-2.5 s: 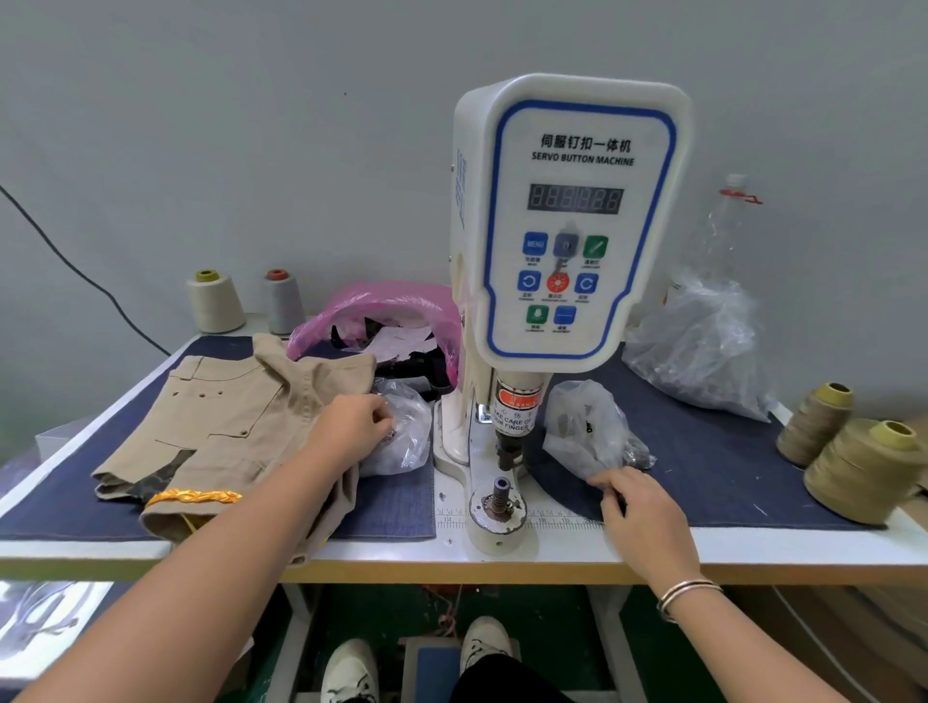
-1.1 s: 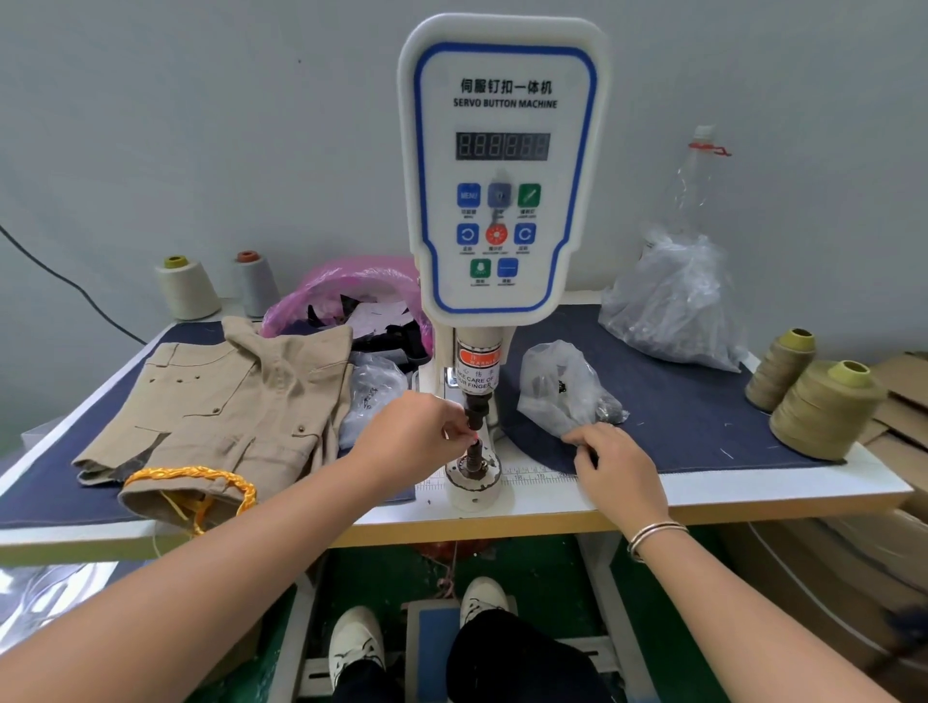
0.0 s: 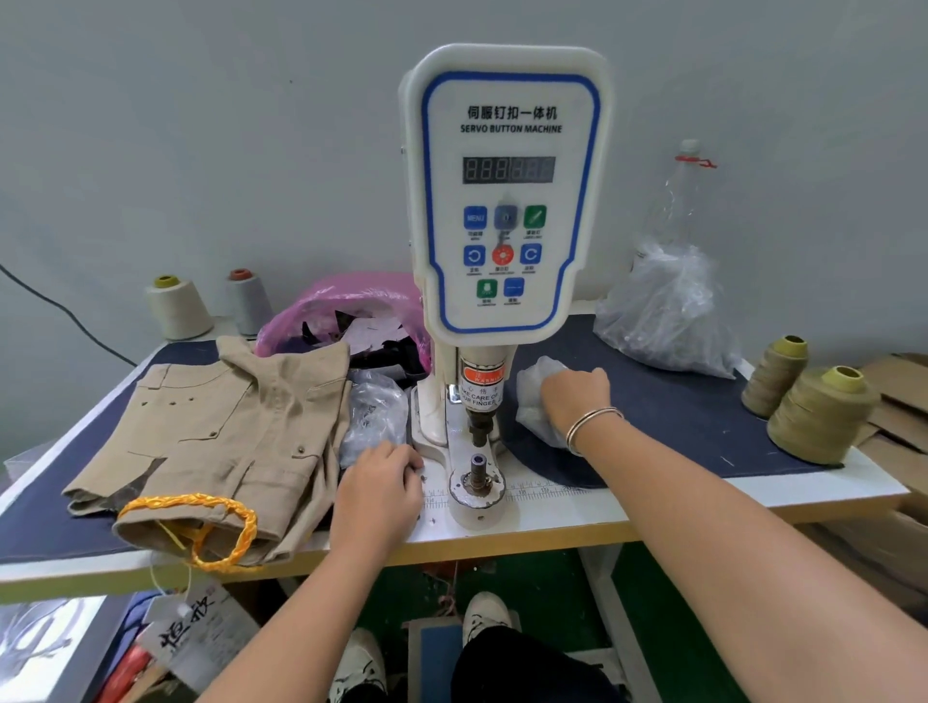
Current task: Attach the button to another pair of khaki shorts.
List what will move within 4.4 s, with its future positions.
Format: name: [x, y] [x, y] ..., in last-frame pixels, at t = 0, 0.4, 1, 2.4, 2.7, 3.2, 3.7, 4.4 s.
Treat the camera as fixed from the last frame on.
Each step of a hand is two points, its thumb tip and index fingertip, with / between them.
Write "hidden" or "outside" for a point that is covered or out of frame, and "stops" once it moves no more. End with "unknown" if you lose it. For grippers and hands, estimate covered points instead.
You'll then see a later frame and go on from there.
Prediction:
khaki shorts with orange cord: [246, 457] [246, 457] [246, 457] [246, 457] [246, 457] [246, 457] [252, 455] [234, 586]
small brass button cap: hidden hidden [567, 379] [480, 445] [479, 444] hidden hidden hidden
left hand: [410, 469]/[418, 467] [411, 468]/[418, 466] [408, 467]/[417, 466] [409, 467]/[417, 464] [407, 468]/[417, 466] [411, 465]/[421, 448] [185, 457]/[194, 452] [188, 350]/[259, 293]
right hand: [549, 407]/[555, 399] [557, 401]/[556, 400] [573, 374]/[572, 383] [480, 448]/[471, 457] [480, 444]/[467, 454] [519, 453]/[493, 445] [526, 461]/[505, 465] [243, 443]/[296, 313]

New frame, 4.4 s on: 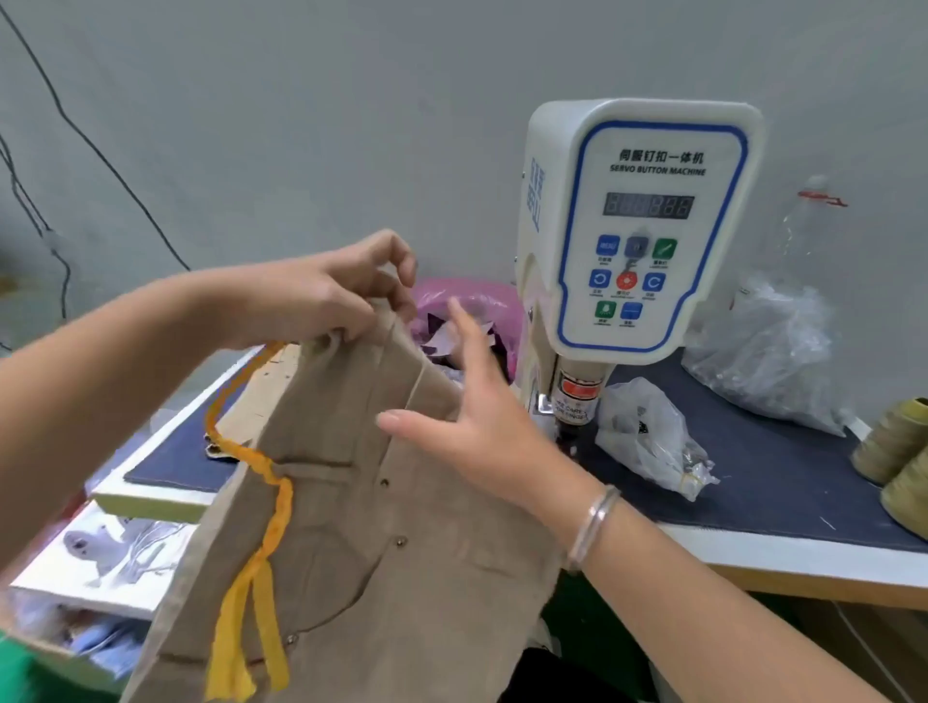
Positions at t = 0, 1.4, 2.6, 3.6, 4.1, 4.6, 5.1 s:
khaki shorts with orange cord: [370, 529] [340, 549] [609, 604] [574, 598] [564, 590] stops
left hand: [350, 333]/[406, 292] [318, 353]/[339, 352] [557, 539]/[555, 491] [549, 495]/[540, 501] [530, 474]/[527, 485] [533, 475]/[529, 491] [527, 477]/[515, 468]
right hand: [379, 415]/[426, 312] [422, 516]/[443, 445] [596, 445]/[587, 467] [591, 517]/[598, 535] [573, 467]/[567, 477] [568, 488]/[581, 474] [587, 506]/[607, 494]

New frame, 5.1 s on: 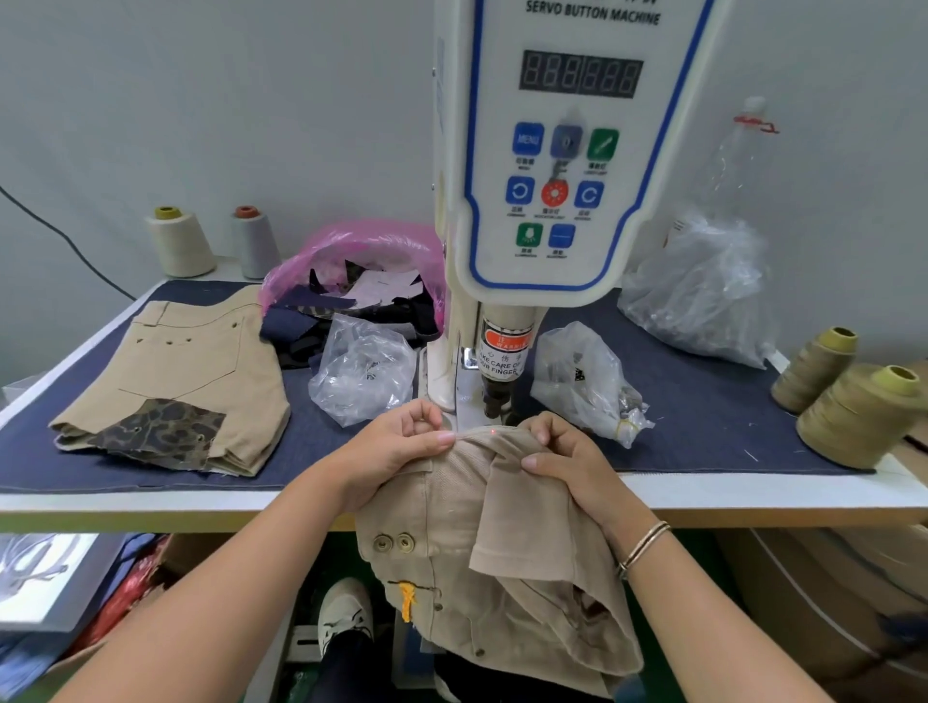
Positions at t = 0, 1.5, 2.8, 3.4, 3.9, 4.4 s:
khaki shorts with orange cord: [493, 558] [458, 541] [447, 549] stops
small brass button cap: hidden [485, 449] [464, 450] stops
small brass button cap: hidden hidden hidden [621, 364] [499, 422] [495, 416]
left hand: [455, 440]/[442, 430] [395, 431]/[396, 438] [398, 439]/[393, 446] stops
right hand: [521, 465]/[542, 450] [584, 412]/[569, 402] [585, 376]/[581, 380] [623, 364]/[615, 368] [494, 428]/[493, 434] [492, 417]/[483, 423]

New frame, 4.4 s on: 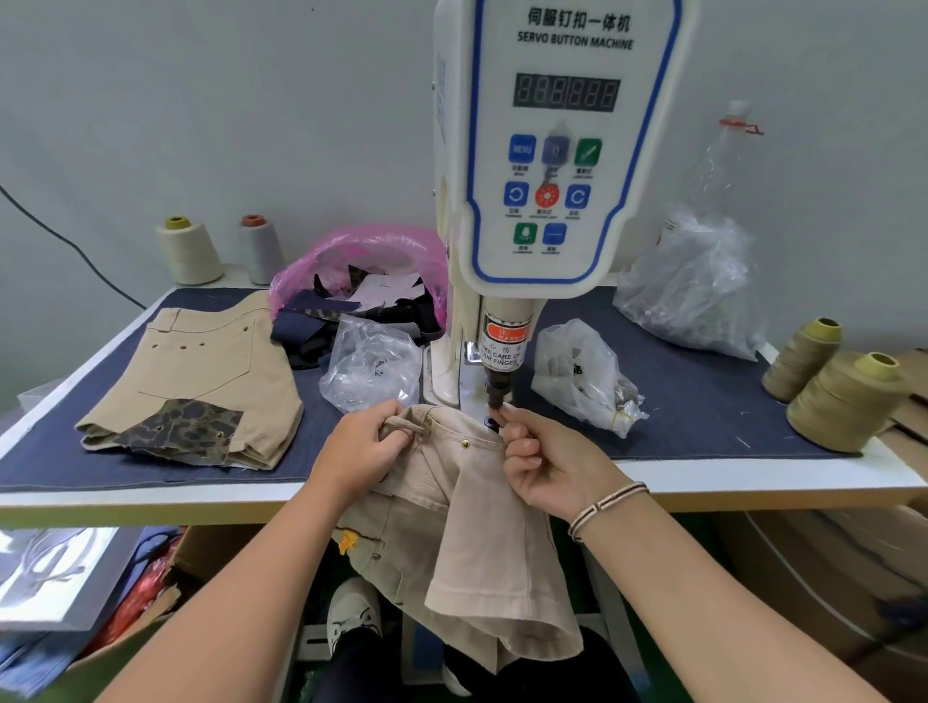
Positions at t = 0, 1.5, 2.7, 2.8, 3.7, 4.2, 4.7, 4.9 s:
khaki shorts with orange cord: [457, 536] [419, 552] [435, 557] [441, 552] [450, 536] stops
small brass button cap: [465, 444] hidden hidden hidden [475, 466] stops
small metal button back: hidden hidden hidden [418, 454] [504, 413] [509, 417] [493, 411] [491, 412]
right hand: [495, 408]/[487, 413] [396, 358]/[384, 357] [379, 420]/[384, 413] [422, 456]/[428, 450] [509, 418]/[503, 404] [517, 420]/[511, 403] [490, 412]/[487, 411] [495, 414]/[487, 414]

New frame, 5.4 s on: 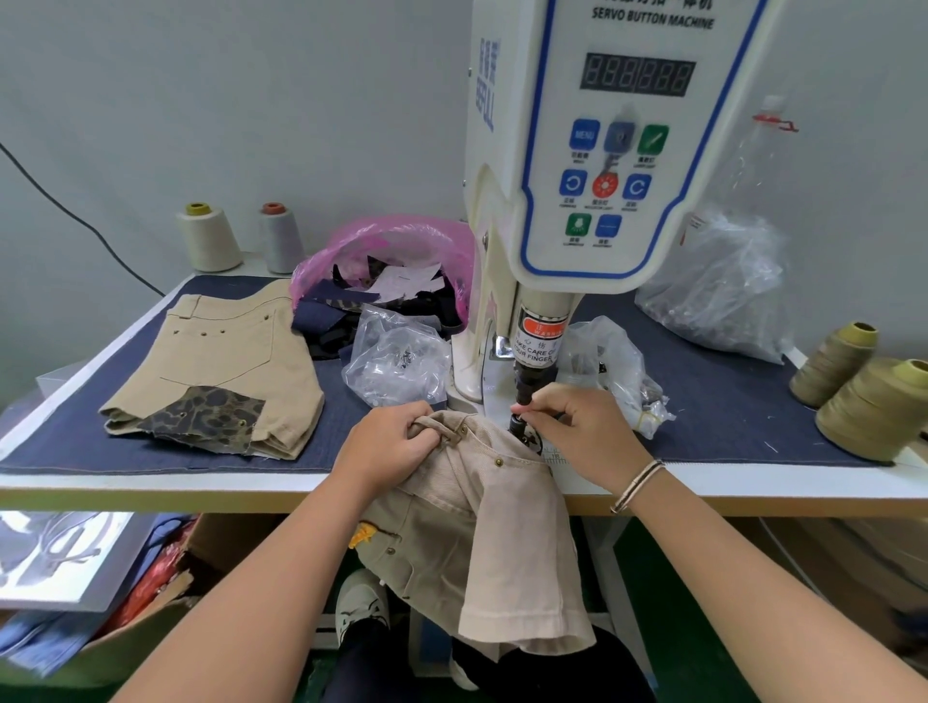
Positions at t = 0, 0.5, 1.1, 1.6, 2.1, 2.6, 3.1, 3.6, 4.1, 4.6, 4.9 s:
khaki shorts with orange cord: [476, 533] [471, 531] [435, 557] [433, 559] [459, 555] [454, 566] [452, 563] [454, 565] [457, 555] [588, 565] [588, 571]
small brass button cap: [499, 461] [497, 461] [488, 528] [495, 521] [507, 518] [518, 515] [517, 517] [517, 517] hidden hidden hidden
small metal button back: [515, 410] [520, 410] [545, 454] [511, 450] [514, 440] [519, 443] [527, 408] [518, 413] stops
left hand: [431, 429]/[419, 443] [431, 429]/[421, 440] [416, 461]/[394, 461] [421, 458]/[399, 457] [491, 415]/[495, 441] [444, 424]/[445, 442] [444, 424]/[445, 440] [446, 424]/[445, 441] [500, 395]/[497, 416] [459, 629]/[467, 611] [535, 620]/[519, 612]
right hand: [516, 408]/[513, 416] [533, 418]/[514, 407] [549, 457]/[542, 455] [517, 457]/[514, 453] [523, 445]/[520, 445] [522, 449]/[528, 448] [527, 405]/[526, 410] [522, 413]/[515, 414] [472, 499]/[477, 457] [609, 419]/[584, 409] [616, 434]/[598, 434]

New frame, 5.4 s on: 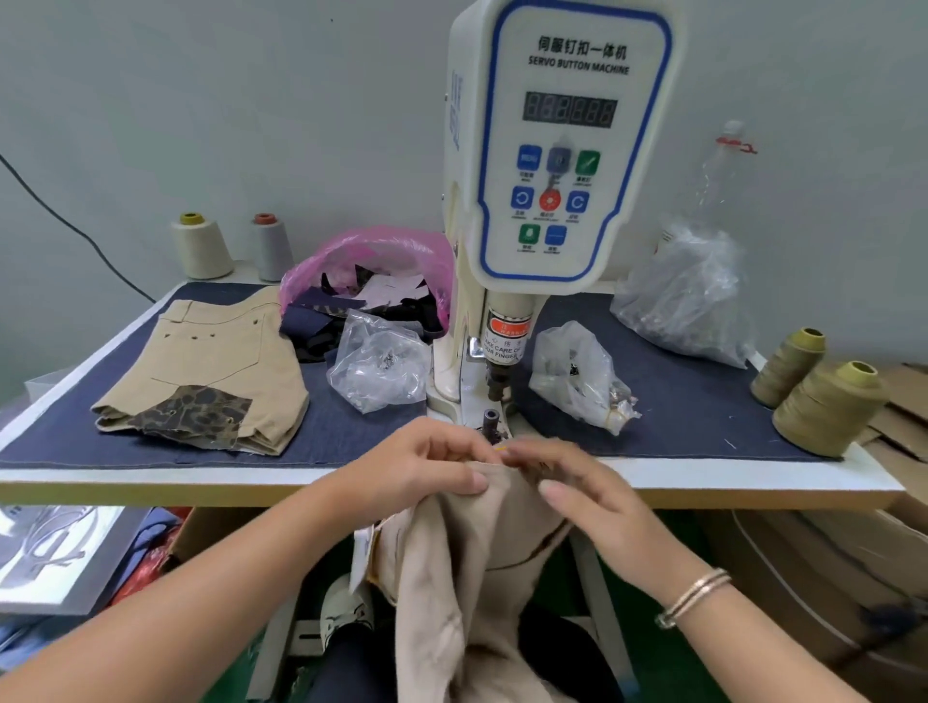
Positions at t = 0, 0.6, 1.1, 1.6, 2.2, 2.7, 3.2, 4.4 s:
khaki shorts with orange cord: [471, 580] [469, 563] [447, 529] [451, 528] [451, 528] [448, 527] [444, 553] [374, 500]
small brass button cap: hidden hidden hidden hidden hidden [490, 415] [476, 471] hidden
left hand: [484, 485]/[500, 484] [470, 463]/[459, 470] [458, 429]/[459, 414] [460, 443]/[444, 421] [459, 439]/[436, 420] [461, 442]/[440, 420] [470, 464]/[483, 473] [328, 367]/[346, 387]
right hand: [533, 485]/[507, 449] [501, 441]/[496, 452] [510, 414]/[502, 416] [513, 418]/[507, 418] [513, 414]/[506, 415] [513, 417]/[507, 419] [505, 442]/[499, 454] [567, 372]/[570, 367]

